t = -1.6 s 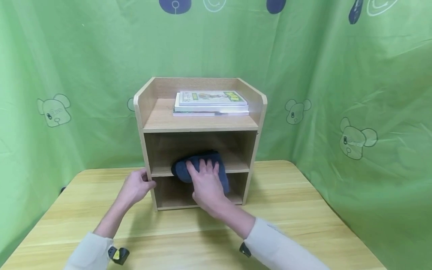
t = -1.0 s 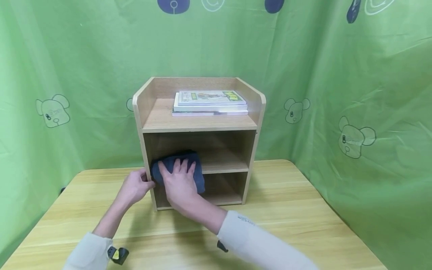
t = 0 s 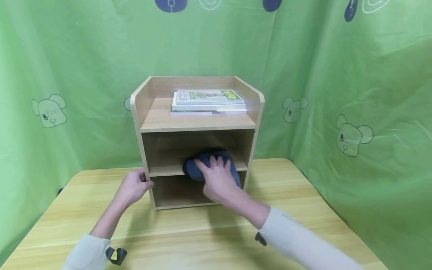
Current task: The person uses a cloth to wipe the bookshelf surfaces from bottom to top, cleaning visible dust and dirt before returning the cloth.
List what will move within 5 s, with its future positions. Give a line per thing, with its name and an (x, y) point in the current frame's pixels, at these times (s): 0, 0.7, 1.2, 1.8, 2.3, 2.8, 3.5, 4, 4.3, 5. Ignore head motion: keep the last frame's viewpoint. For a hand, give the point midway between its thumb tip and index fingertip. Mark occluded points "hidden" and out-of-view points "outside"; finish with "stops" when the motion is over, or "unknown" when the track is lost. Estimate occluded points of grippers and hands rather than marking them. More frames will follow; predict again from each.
dark blue-gray cleaning cloth: (211, 167) (217, 166) (188, 167) (176, 166) (207, 166) (225, 166) (186, 167) (166, 167) (155, 161) (141, 146)
right hand: (213, 170) (218, 169) (188, 171) (174, 173) (209, 170) (228, 168) (187, 171) (174, 167) (168, 158) (160, 147)

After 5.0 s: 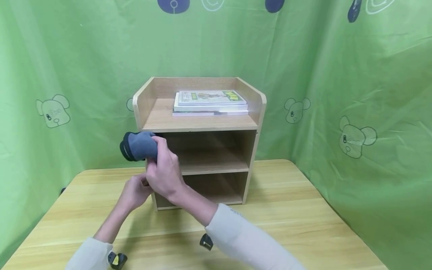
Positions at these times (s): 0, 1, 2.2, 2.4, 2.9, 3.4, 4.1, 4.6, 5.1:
dark blue-gray cleaning cloth: (143, 146) (156, 167) (143, 146) (146, 145) (156, 166) (171, 171) (199, 158) (201, 162) (200, 162)
right hand: (162, 148) (171, 174) (163, 146) (165, 148) (169, 170) (185, 173) (212, 159) (201, 166) (215, 154)

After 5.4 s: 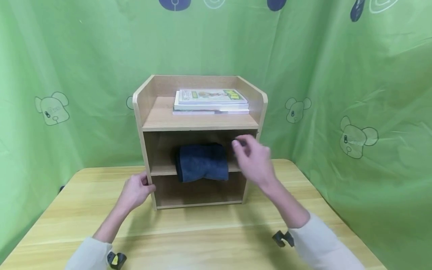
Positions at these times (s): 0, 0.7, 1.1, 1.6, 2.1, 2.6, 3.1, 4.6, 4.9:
dark blue-gray cleaning cloth: (202, 162) (202, 162) (202, 162) (202, 162) (202, 162) (202, 162) (202, 161) (250, 145) (254, 145)
left hand: (166, 184) (167, 184) (167, 184) (167, 182) (169, 198) (218, 167) (222, 168) (262, 143) (262, 144)
right hand: (244, 140) (257, 165) (255, 169) (255, 172) (254, 173) (254, 174) stops

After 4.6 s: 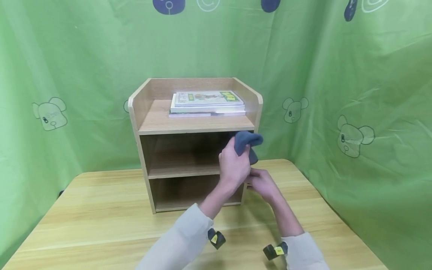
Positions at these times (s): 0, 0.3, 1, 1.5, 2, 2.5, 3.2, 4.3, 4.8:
dark blue-gray cleaning cloth: (246, 146) (251, 146) (247, 146) (233, 157) (241, 159) (251, 143) (248, 144) (242, 164) (220, 93)
left hand: (258, 143) (258, 144) (254, 149) (250, 166) (253, 162) (262, 143) (257, 146) (250, 162) (228, 99)

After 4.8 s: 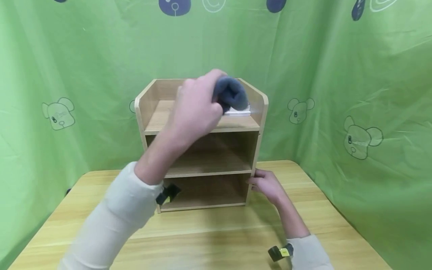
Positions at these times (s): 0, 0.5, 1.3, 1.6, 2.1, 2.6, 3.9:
dark blue-gray cleaning cloth: (225, 94) (199, 124) (239, 124) (237, 123) (193, 124) (177, 124) (227, 126)
left hand: (233, 100) (224, 126) (264, 125) (261, 126) (214, 128) (194, 127) (248, 129)

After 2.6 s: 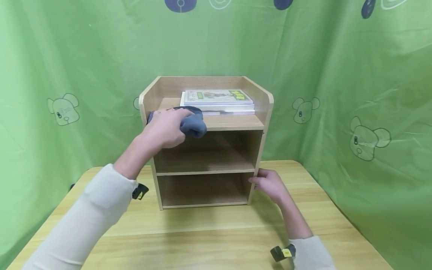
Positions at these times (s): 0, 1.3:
dark blue-gray cleaning cloth: (181, 121) (231, 125)
left hand: (198, 125) (253, 128)

